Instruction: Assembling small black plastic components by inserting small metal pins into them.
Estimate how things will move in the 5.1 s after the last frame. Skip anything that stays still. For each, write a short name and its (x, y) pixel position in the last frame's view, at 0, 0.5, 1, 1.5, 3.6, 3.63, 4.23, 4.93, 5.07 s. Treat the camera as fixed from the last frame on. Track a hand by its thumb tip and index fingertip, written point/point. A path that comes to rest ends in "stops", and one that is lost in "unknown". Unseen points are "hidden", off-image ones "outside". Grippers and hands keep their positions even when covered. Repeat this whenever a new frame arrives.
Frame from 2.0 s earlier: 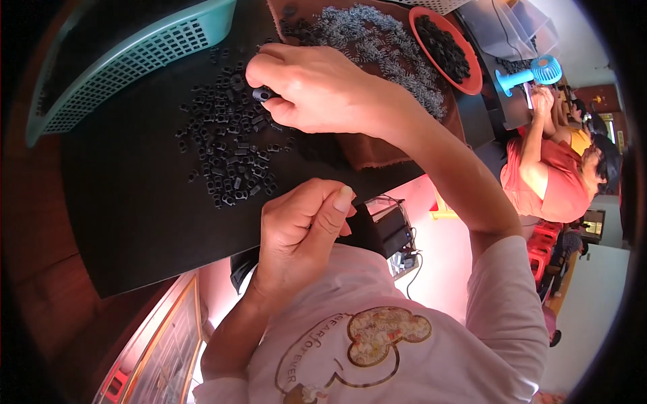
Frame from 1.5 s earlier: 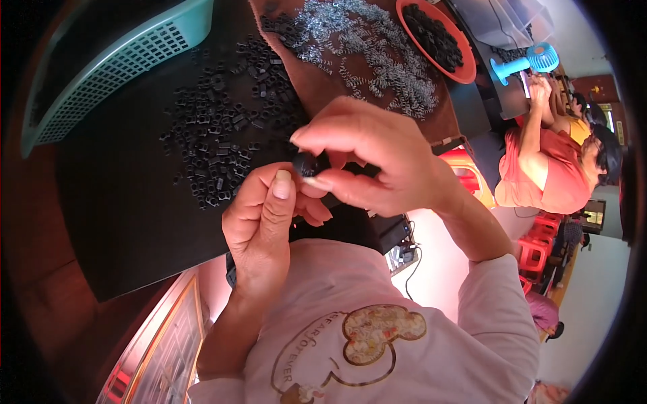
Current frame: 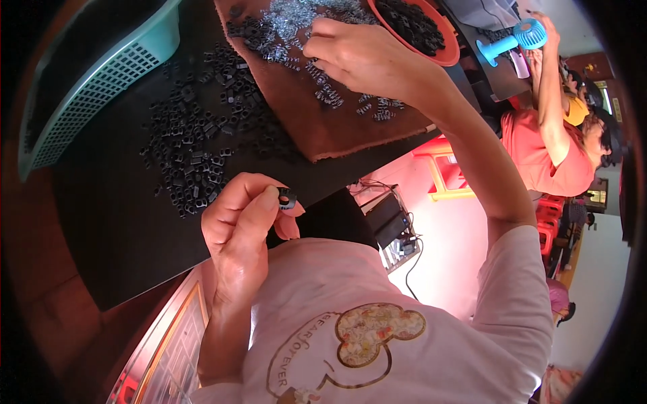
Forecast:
black plastic cord-lock housing: (286, 198) (249, 185) (244, 183) (248, 188) (244, 192) (249, 195) (241, 191) (256, 198) (257, 201)
small black plastic plunger: hidden hidden hidden hidden (252, 184) (252, 184) (252, 181) (262, 189) (264, 192)
left hand: (265, 193)/(285, 196) (222, 187)/(255, 180) (214, 186)/(247, 179) (222, 193)/(252, 184) (228, 200)/(253, 193) (231, 201)/(256, 195) (218, 195)/(246, 190) (240, 200)/(262, 201) (242, 198)/(263, 202)
right hand: (324, 61)/(322, 59) (292, 136)/(299, 127) (261, 180)/(258, 167) (265, 196)/(260, 181) (265, 194)/(262, 187) (265, 194)/(264, 187) (268, 181)/(268, 178) (275, 196)/(276, 191) (279, 196)/(283, 194)

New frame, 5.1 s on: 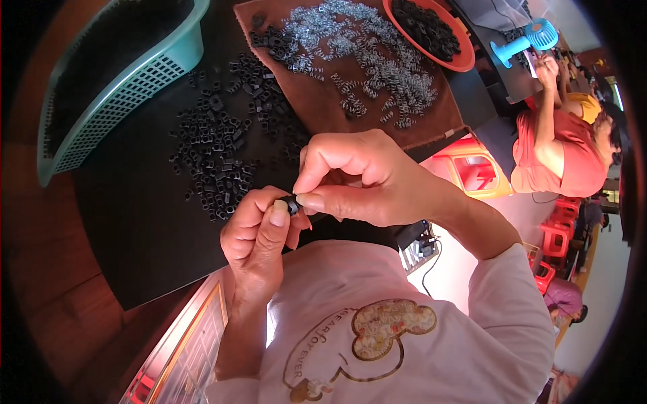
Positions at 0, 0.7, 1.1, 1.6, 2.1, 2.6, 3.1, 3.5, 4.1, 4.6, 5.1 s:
black plastic cord-lock housing: (290, 206) (291, 203) (292, 203) (290, 196) (287, 190) (291, 199) hidden hidden hidden hidden hidden
small black plastic plunger: (297, 198) (294, 193) (295, 191) (293, 185) (290, 180) hidden hidden hidden hidden hidden hidden
black plastic cord-lock housing: hidden hidden hidden hidden hidden hidden hidden hidden hidden (263, 185) (280, 196)
left hand: (277, 204)/(296, 207) (281, 207)/(296, 204) (275, 205)/(293, 194) (275, 203)/(288, 194) (269, 196)/(285, 192) (274, 194)/(293, 191) (277, 195)/(304, 192) (289, 194)/(312, 191) (283, 196)/(307, 192) (245, 204)/(266, 181) (257, 200)/(282, 194)
right hand: (312, 202)/(316, 200) (307, 198)/(310, 198) (299, 225)/(303, 186) (305, 209)/(294, 170) (304, 201)/(296, 165) (304, 201)/(296, 169) (436, 41)/(445, 30) (399, 33)/(399, 27) (246, 94)/(244, 87) (278, 194)/(265, 182) (328, 205)/(320, 184)

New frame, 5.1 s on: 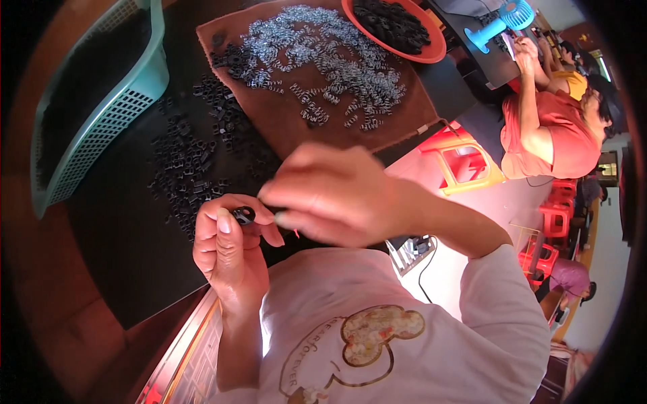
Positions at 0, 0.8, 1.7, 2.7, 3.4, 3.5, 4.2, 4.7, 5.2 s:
black plastic cord-lock housing: (243, 215) (256, 211) (251, 207) (227, 209) (234, 211) (238, 214) (238, 211) (232, 211) (227, 208)
small metal spring: hidden hidden (289, 82) (219, 201) hidden hidden hidden hidden hidden
small black plastic plunger: hidden hidden hidden hidden hidden hidden hidden (222, 158) (237, 180)
left hand: (220, 221)/(245, 213) (232, 211)/(257, 209) (226, 207)/(251, 210) (199, 208)/(231, 199) (215, 216)/(236, 206) (218, 219)/(238, 211) (220, 215)/(240, 206) (211, 215)/(233, 208) (204, 215)/(230, 209)
right hand: (289, 220)/(277, 200) (311, 86)/(309, 81) (309, 78)/(303, 76) (238, 206)/(224, 200) (249, 188)/(226, 179) (242, 155)/(225, 151) (232, 145)/(231, 137) (229, 160)/(224, 155) (243, 181)/(238, 173)

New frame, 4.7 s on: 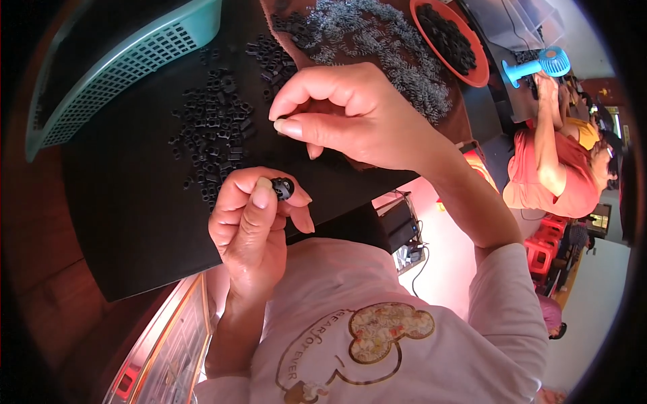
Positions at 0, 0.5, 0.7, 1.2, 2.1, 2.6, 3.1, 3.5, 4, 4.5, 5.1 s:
black plastic cord-lock housing: (282, 188) (277, 184) (278, 185) (282, 184) (292, 183) (312, 188) (361, 136) (394, 102) hidden hidden hidden
small black plastic plunger: (280, 126) (300, 155) (302, 169) (295, 179) (303, 173) (313, 176) hidden hidden hidden hidden hidden
left hand: (257, 189)/(282, 185) (247, 187)/(277, 186) (250, 187)/(278, 185) (257, 188)/(279, 178) (277, 191)/(288, 186) (300, 190)/(315, 193) (299, 190)/(312, 193) (303, 193)/(319, 189) (308, 193)/(323, 197) (309, 191)/(324, 194) (279, 186)/(306, 187)
right hand: (289, 130)/(283, 123) (309, 157)/(304, 147) (309, 176)/(308, 165) (307, 189)/(309, 181) (309, 185)/(311, 175) (315, 203)/(337, 180) (318, 200)/(337, 182) (389, 123)/(407, 92) (452, 40)/(454, 30) (247, 82)/(242, 81) (284, 126)/(283, 110)

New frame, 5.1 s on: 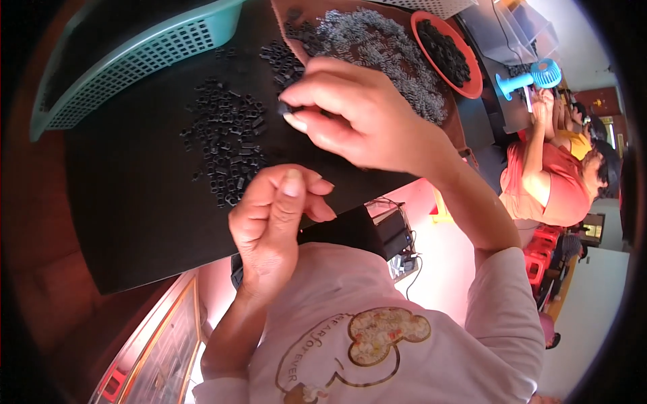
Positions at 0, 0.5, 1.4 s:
black plastic cord-lock housing: (286, 108) (310, 179) (315, 182)
right hand: (298, 123)/(298, 108) (355, 173)/(354, 152) (389, 79)/(390, 79)

